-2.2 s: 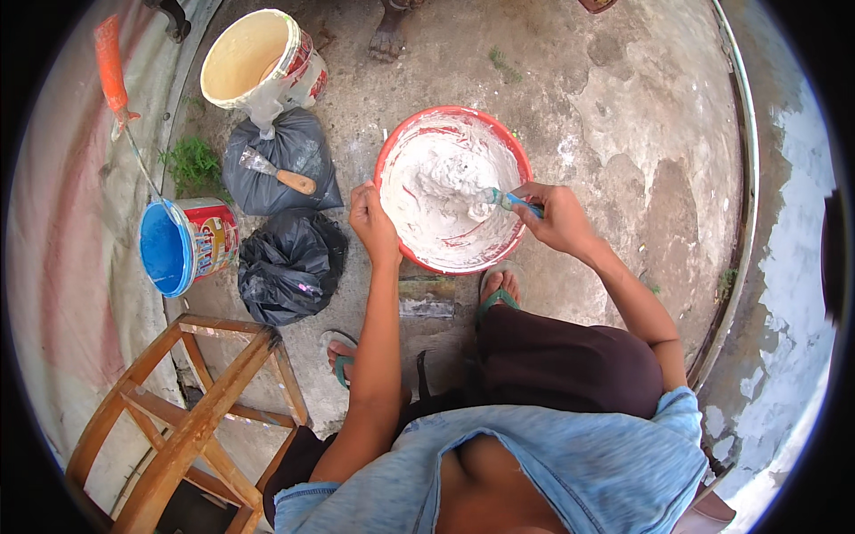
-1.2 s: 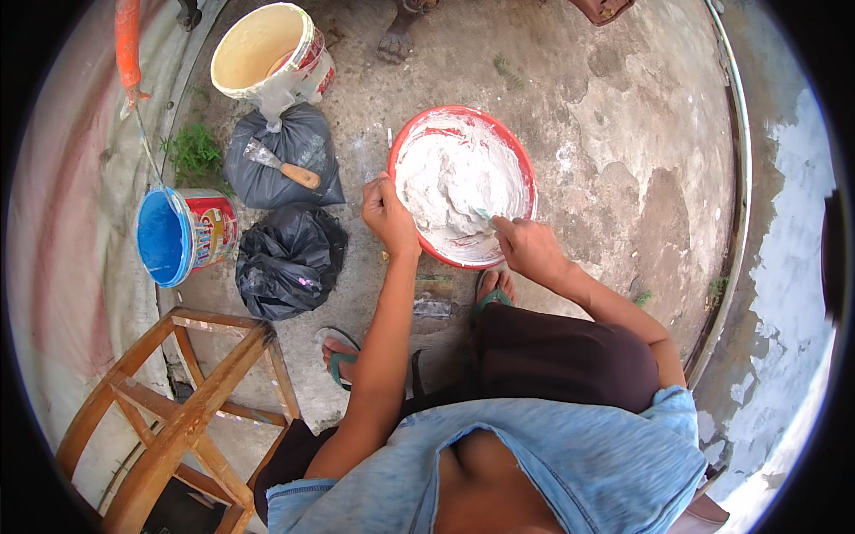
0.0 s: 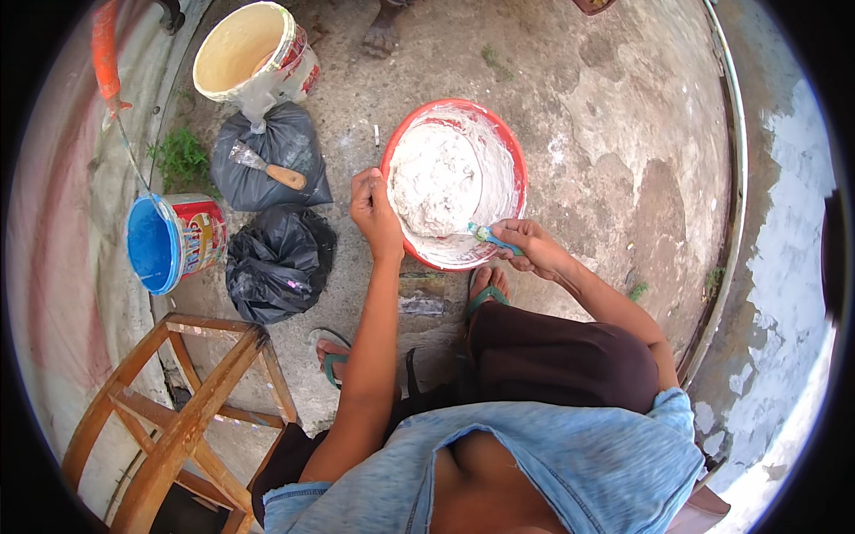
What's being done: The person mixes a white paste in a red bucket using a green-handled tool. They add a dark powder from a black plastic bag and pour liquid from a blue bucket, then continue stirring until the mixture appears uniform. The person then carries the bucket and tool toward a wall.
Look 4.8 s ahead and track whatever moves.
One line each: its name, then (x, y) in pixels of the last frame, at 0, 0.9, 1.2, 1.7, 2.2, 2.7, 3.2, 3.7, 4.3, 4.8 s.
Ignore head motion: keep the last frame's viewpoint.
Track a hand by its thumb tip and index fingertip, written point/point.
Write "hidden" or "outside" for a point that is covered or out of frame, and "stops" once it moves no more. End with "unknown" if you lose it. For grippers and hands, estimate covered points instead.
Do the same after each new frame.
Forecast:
red plastic bucket of white paste: (454, 184) (440, 186) stops
putty knife with blue-green handle: (484, 235) (470, 218) (452, 163) (445, 174) (441, 201) (438, 176) (435, 180) (428, 188) (459, 172) (488, 157)
left hand: (373, 175)/(387, 179) (352, 196)/(365, 194) (353, 193)/(367, 193) (352, 193)/(370, 190) (349, 191)/(370, 186) (350, 192)/(370, 183) (349, 192)/(370, 185) (354, 189)/(377, 187) (354, 194)/(374, 192) (354, 183)/(373, 183)
right hand: (495, 229)/(489, 239) (491, 227)/(480, 213) (466, 173)/(462, 163) (459, 181)/(456, 175) (458, 206)/(446, 194) (453, 187)/(446, 177) (457, 186)/(447, 177) (456, 199)/(451, 195) (389, 205)/(394, 205) (520, 167)/(511, 155)

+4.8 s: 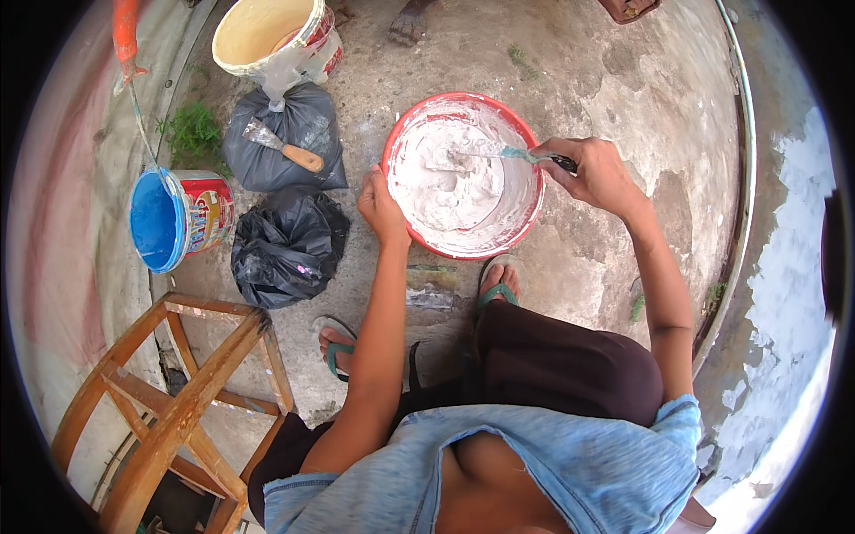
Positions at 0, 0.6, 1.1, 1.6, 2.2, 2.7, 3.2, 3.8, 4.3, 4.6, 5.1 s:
red plastic bucket of white paste: (464, 175) (468, 174) (487, 170) (500, 170) (509, 164) (514, 159) (517, 165) (517, 176) (515, 180) (490, 179) (497, 184)
putty knife with blue-green handle: (516, 154) (524, 205) (537, 203) (563, 156) (576, 145) (579, 135) (569, 165) (561, 193) (522, 258) (526, 251) (554, 212)
left hand: (374, 168)/(393, 169) (380, 167)/(399, 170) (420, 136)/(430, 145) (449, 130)/(451, 141) (471, 107)/(468, 121) (496, 96)/(487, 109) (493, 106)/(486, 121) (485, 142)/(483, 151) (468, 162)/(470, 165) (424, 168)/(432, 171) (442, 179)/(446, 178)
right hand: (546, 167)/(538, 153) (550, 212)/(543, 199) (563, 214)/(556, 202) (585, 160)/(583, 157) (597, 143)/(596, 137) (599, 137)/(600, 134) (593, 171)/(592, 173) (578, 202)/(575, 202) (541, 264)/(535, 273) (543, 265)/(543, 257) (574, 226)/(573, 225)

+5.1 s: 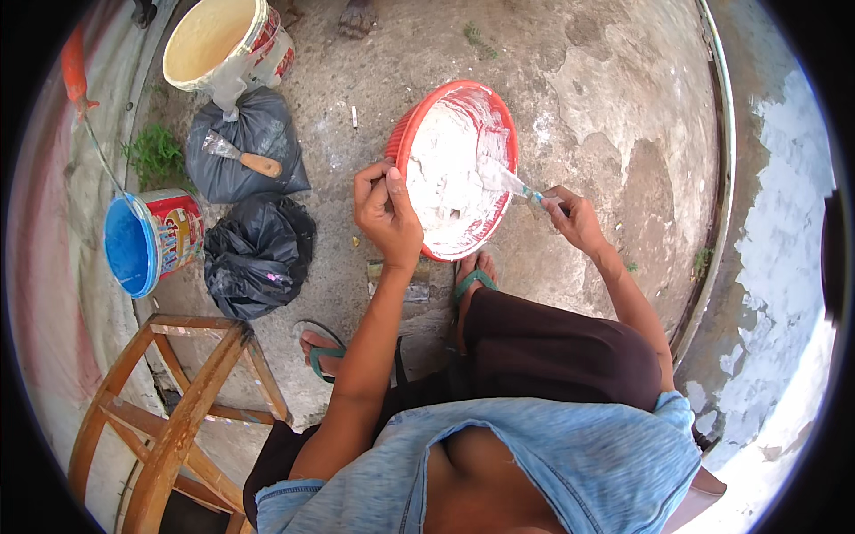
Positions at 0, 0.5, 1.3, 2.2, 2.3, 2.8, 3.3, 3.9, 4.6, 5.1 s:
red plastic bucket of white paste: (454, 170) (456, 168) (455, 172) (447, 170) (446, 169) (435, 162) (425, 165) (423, 169) (427, 165) (427, 163)
putty knife with blue-green handle: (522, 191) (527, 200) (510, 236) (477, 251) (456, 249) (479, 192) (455, 189) (444, 177) (476, 152) (470, 141)
left hand: (396, 171)/(402, 169) (399, 170)/(402, 168) (390, 183)/(398, 183) (354, 201)/(372, 183) (350, 198)/(368, 180) (341, 186)/(357, 180) (328, 197)/(350, 187) (322, 199)/(350, 185) (324, 189)/(353, 184) (325, 184)/(355, 172)
right hand: (545, 203)/(544, 202) (546, 209)/(547, 213) (528, 241)/(532, 248) (492, 252)/(498, 265) (471, 250)/(473, 263) (488, 198)/(486, 209) (483, 196)/(473, 184) (463, 183)/(456, 176) (508, 167)/(495, 162) (506, 144)/(488, 132)

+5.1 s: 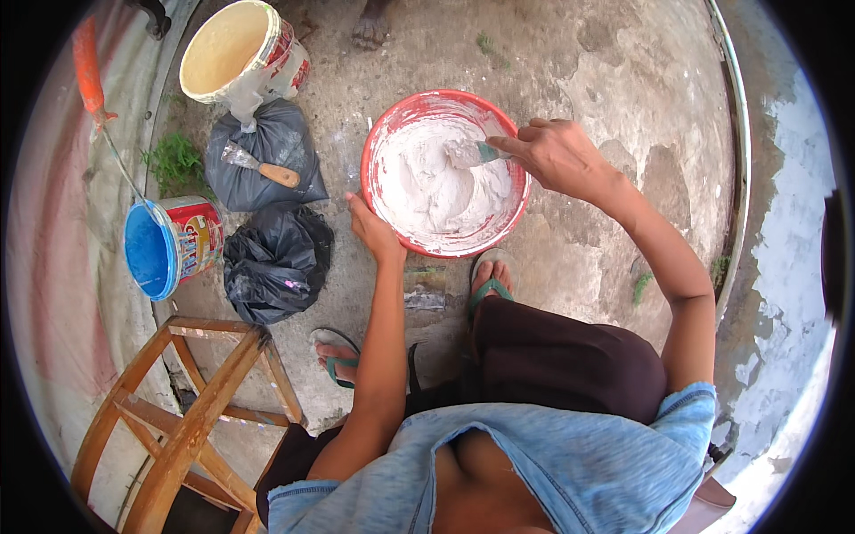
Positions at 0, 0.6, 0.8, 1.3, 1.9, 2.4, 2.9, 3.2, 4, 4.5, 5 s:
red plastic bucket of white paste: (445, 174) (457, 160) (456, 160) (459, 159) (462, 162) (447, 167) (443, 169) (458, 160) (449, 165) (448, 163) (456, 161)
putty knife with blue-green handle: (486, 152) (515, 186) (514, 162) (534, 171) (485, 210) (479, 167) (507, 145) (464, 189) (483, 204) (504, 190) (503, 166)
left hand: (344, 194)/(374, 182) (358, 145)/(387, 148) (362, 140)/(389, 147) (375, 127)/(396, 147) (371, 148)/(391, 160) (349, 175)/(371, 179) (349, 182)/(381, 184) (372, 154)/(398, 169) (360, 162)/(383, 180) (360, 160)/(380, 171) (375, 146)/(392, 174)
right hand: (521, 155)/(503, 143) (545, 203)/(530, 189) (548, 172)/(532, 161) (555, 187)/(550, 177) (503, 215)/(500, 215) (492, 186)/(493, 179) (531, 168)/(518, 145) (495, 217)/(474, 190) (510, 215)/(493, 203) (524, 197)/(510, 184) (524, 176)/(514, 162)

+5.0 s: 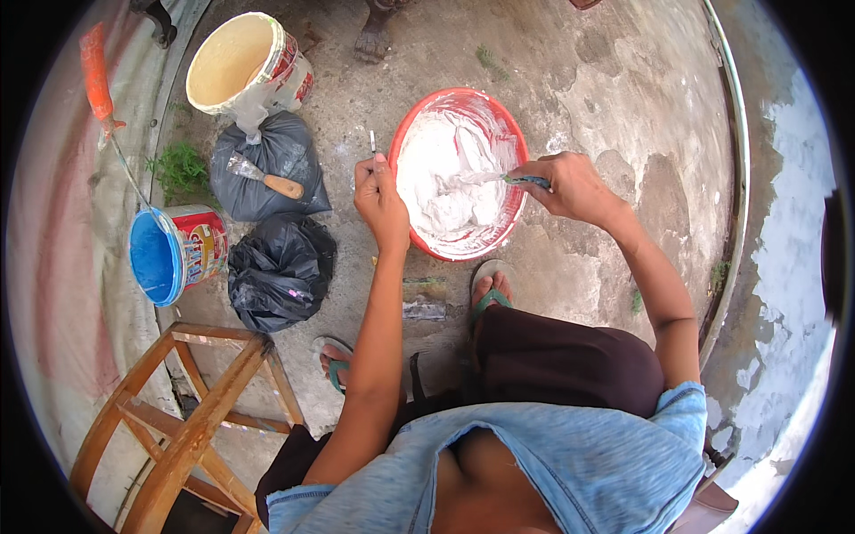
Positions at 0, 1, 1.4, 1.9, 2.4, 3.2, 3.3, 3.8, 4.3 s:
putty knife with blue-green handle: (502, 178) (488, 227) (477, 198) (479, 209) (483, 156) (490, 205) (485, 192) (492, 192) (487, 184)
left hand: (378, 158)/(395, 185) (374, 163)/(394, 181) (352, 197)/(378, 193) (357, 202)/(381, 198) (357, 203)/(380, 194) (378, 189)/(403, 204) (375, 190)/(400, 205) (365, 206)/(388, 201) (359, 206)/(380, 200)
right hand: (523, 188)/(513, 173) (504, 230)/(498, 232) (495, 208)/(489, 200) (502, 223)/(492, 210) (510, 164)/(498, 156) (507, 210)/(497, 207) (500, 204)/(492, 195) (523, 200)/(507, 186) (511, 193)/(502, 180)

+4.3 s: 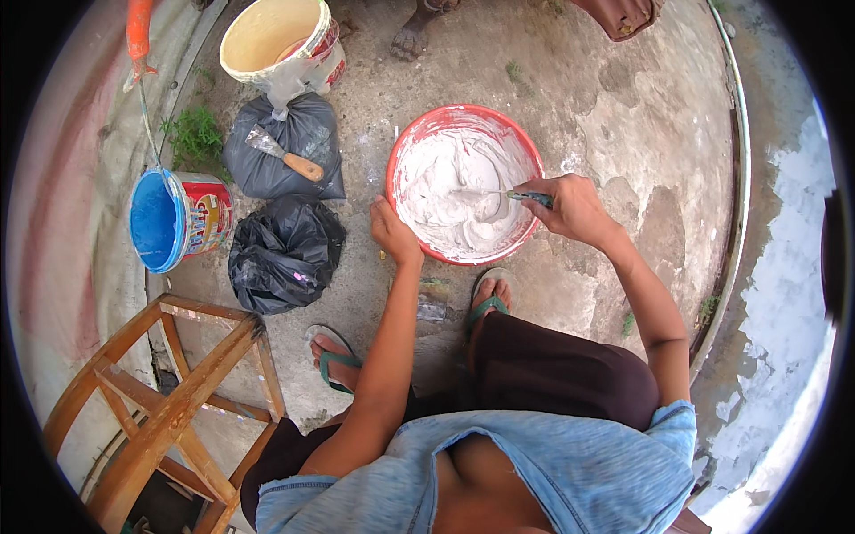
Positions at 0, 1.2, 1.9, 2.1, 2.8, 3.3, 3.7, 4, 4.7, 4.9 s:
red plastic bucket of white paste: (465, 184) (468, 184) (465, 185) (469, 185) (468, 185) (469, 185) (469, 185) (470, 184) (465, 200) (464, 208)
putty knife with blue-green handle: (505, 194) (460, 190) (487, 170) (480, 197) (522, 220) (534, 223) (534, 223) (534, 223) (522, 252) (512, 264)
flat rectangular metal scraper plate: (433, 302) (433, 302) (433, 302) (433, 302) (433, 302) (428, 307) (424, 305) (319, 251) (273, 232) (276, 248)
left hand: (375, 199)/(395, 196) (378, 199)/(401, 199) (379, 198)/(400, 201) (380, 198)/(400, 200) (376, 202)/(399, 200) (422, 290)/(424, 271) (416, 309)/(418, 292) (294, 239)/(307, 227) (281, 202)/(289, 220) (276, 214)/(286, 233)
right hand: (528, 205)/(520, 191) (483, 208)/(472, 192) (506, 181)/(494, 168) (502, 213)/(493, 200) (544, 233)/(537, 220) (598, 189)/(592, 197) (582, 171)/(584, 181) (549, 186)/(543, 187) (533, 226)/(524, 213) (526, 239)/(519, 227)

